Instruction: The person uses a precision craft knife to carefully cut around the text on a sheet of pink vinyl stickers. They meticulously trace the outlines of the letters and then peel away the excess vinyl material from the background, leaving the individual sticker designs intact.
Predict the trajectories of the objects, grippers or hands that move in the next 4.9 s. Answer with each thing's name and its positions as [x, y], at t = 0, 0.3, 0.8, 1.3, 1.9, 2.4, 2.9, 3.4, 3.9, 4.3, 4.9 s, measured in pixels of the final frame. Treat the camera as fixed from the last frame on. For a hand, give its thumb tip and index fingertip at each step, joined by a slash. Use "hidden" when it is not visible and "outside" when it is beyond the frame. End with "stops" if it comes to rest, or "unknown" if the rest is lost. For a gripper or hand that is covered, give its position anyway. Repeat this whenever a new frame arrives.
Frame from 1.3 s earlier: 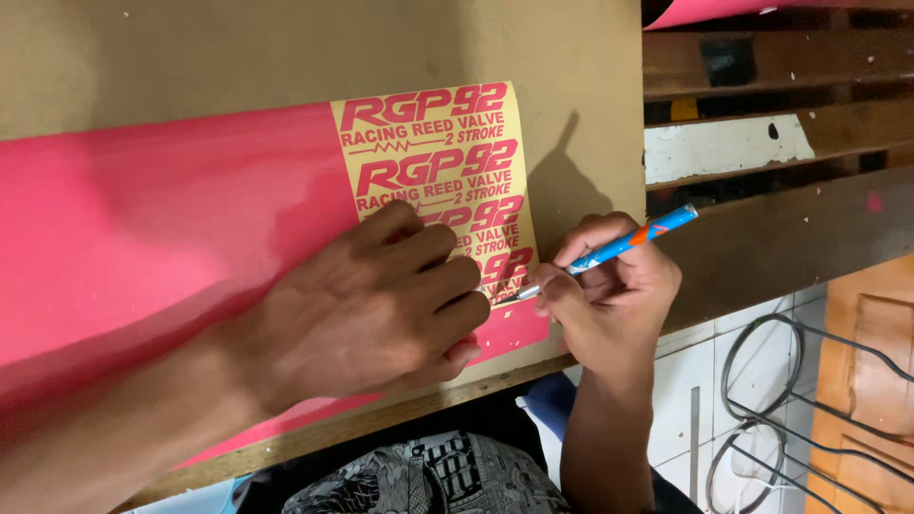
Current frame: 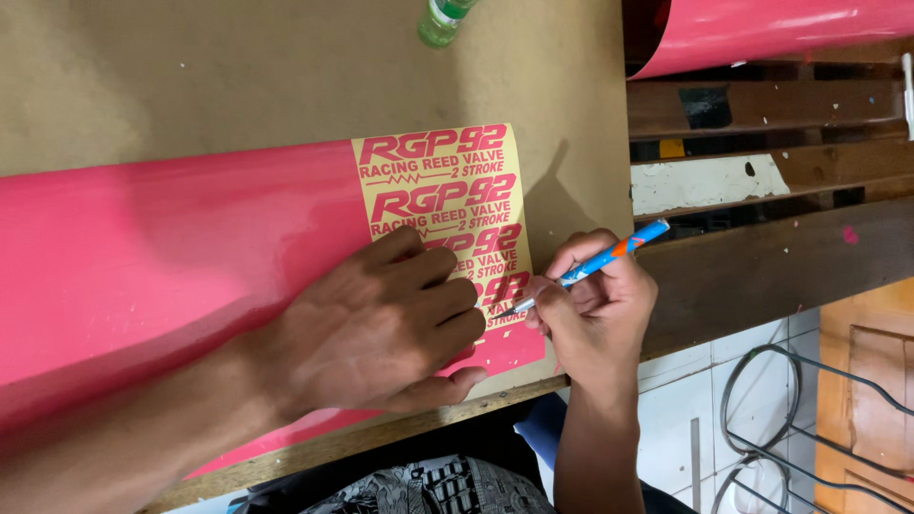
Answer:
blue and orange craft knife: [588, 267] [585, 267] [579, 273] [582, 277] [581, 273] [577, 271] [593, 271] [586, 268] [571, 278] stops
left hand: [491, 375]/[441, 335] [493, 375]/[438, 334] [492, 370]/[443, 331] [494, 367]/[442, 331] [492, 372]/[438, 330] [476, 355]/[441, 326] [482, 356]/[442, 329] [487, 367]/[437, 334] stops
right hand: [539, 277]/[558, 282] [539, 279]/[554, 282] [527, 286]/[544, 288] [527, 286]/[544, 290] [529, 289]/[544, 289] [521, 282]/[542, 286] [539, 282]/[557, 282] [533, 278]/[552, 282] [511, 287]/[531, 289] stops

